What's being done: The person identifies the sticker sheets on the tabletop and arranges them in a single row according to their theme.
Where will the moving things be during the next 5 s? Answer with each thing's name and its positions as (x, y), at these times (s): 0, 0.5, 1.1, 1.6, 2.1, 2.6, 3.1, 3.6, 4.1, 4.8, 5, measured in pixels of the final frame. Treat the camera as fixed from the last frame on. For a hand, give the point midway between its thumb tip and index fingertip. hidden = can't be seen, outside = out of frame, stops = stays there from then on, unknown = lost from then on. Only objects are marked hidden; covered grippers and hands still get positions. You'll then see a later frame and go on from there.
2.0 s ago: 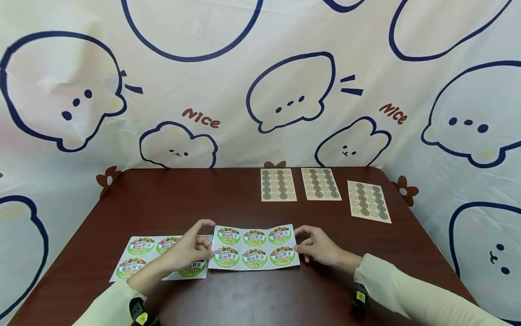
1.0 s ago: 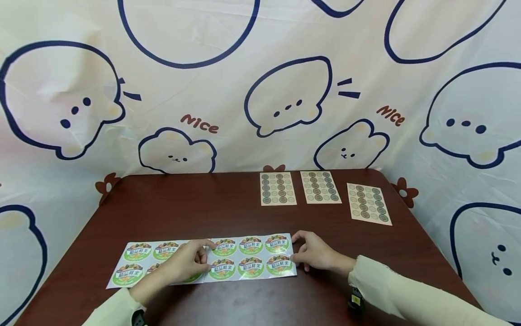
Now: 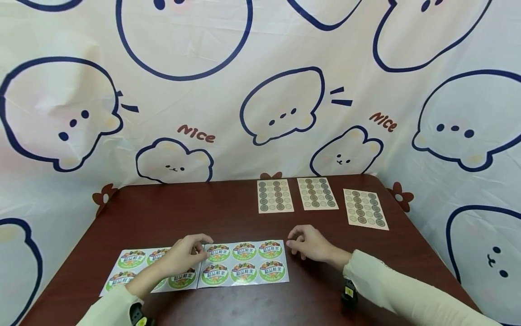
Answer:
left hand: (208, 249) (221, 233) (233, 214) (249, 210) (250, 205) (254, 201) (255, 202) (252, 203) stops
right hand: (282, 242) (284, 227) (286, 209) (285, 203) (284, 200) (286, 198) (284, 199) (281, 206) stops

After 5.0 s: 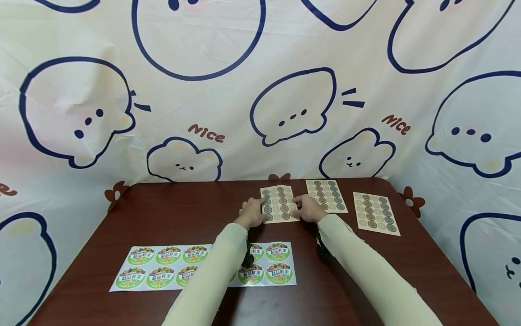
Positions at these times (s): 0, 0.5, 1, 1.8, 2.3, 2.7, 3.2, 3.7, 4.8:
left hand: (263, 207) (263, 206) (258, 203) (258, 197) (256, 196) (255, 196) (254, 195) (255, 197) (264, 206)
right hand: (287, 206) (286, 203) (289, 201) (288, 197) (288, 196) (288, 196) (288, 196) (290, 198) (301, 205)

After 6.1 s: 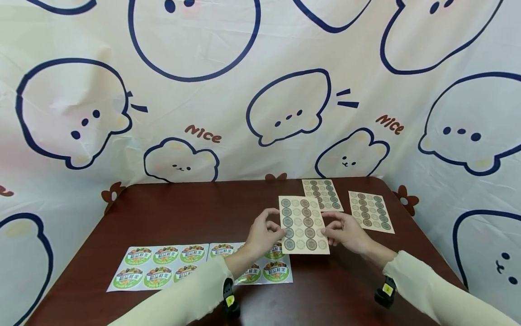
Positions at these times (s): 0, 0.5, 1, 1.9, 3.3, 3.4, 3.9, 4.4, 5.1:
beige sheet of round stickers: (303, 225) (311, 238) (314, 249) (313, 254) stops
left hand: (279, 222) (287, 235) (291, 247) (289, 251) (287, 255) (288, 255) (287, 256) (288, 254) (288, 249)
right hand: (316, 223) (323, 235) (326, 247) (323, 251) (322, 251) (323, 251) (322, 252) (321, 252) (322, 236)

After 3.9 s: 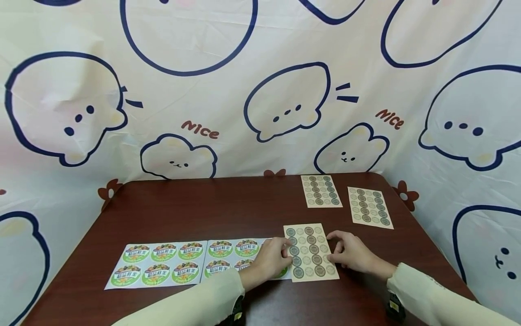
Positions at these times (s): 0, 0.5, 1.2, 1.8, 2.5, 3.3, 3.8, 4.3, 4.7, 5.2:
beige sheet of round stickers: (322, 191) (322, 191) (322, 191) (322, 191) (322, 191) (322, 191) (321, 191) (317, 193) (305, 196) (298, 197)
left hand: (286, 253) (287, 251) (287, 246) (283, 232) (276, 217) (273, 212) (271, 212) (267, 213) (261, 213) (258, 209)
right hand: (321, 249) (320, 249) (321, 233) (326, 218) (326, 203) (327, 198) (330, 195) (325, 200) (314, 203) (307, 204)

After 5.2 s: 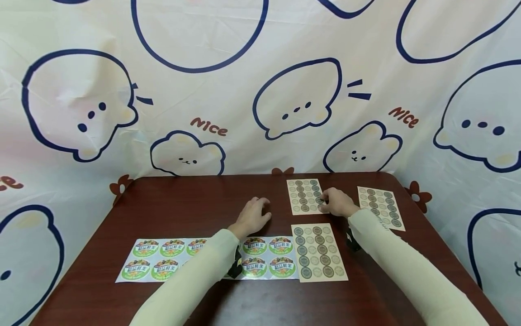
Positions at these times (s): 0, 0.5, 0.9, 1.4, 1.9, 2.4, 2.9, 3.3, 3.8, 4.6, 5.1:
beige sheet of round stickers: (306, 197) (291, 200) (279, 202) (277, 202) (277, 202) (278, 202) (277, 201) (277, 202) (283, 202) (293, 204) (300, 207)
left hand: (265, 208) (261, 199) (262, 203) (260, 205) (260, 206) (260, 205) (260, 204) (261, 203) (266, 201) (274, 202) (281, 206)
right hand: (315, 203) (300, 206) (287, 209) (284, 201) (283, 204) (284, 203) (283, 202) (283, 199) (289, 196) (301, 199) (309, 203)

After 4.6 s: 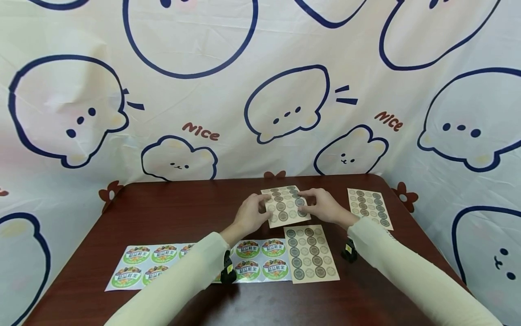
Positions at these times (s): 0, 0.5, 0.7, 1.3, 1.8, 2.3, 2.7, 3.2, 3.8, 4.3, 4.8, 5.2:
beige sheet of round stickers: (285, 206) (292, 209) (297, 212) (315, 221) (329, 232) (342, 238) (350, 247) (353, 250) stops
left hand: (266, 204) (273, 208) (278, 210) (293, 222) (307, 231) (321, 237) (330, 246) (330, 255) (330, 255) (331, 246) (329, 242) (327, 237)
right hand: (292, 200) (300, 204) (306, 207) (323, 216) (338, 228) (351, 236) (358, 248) (359, 250) (358, 252) (372, 224) (375, 219) (375, 216)

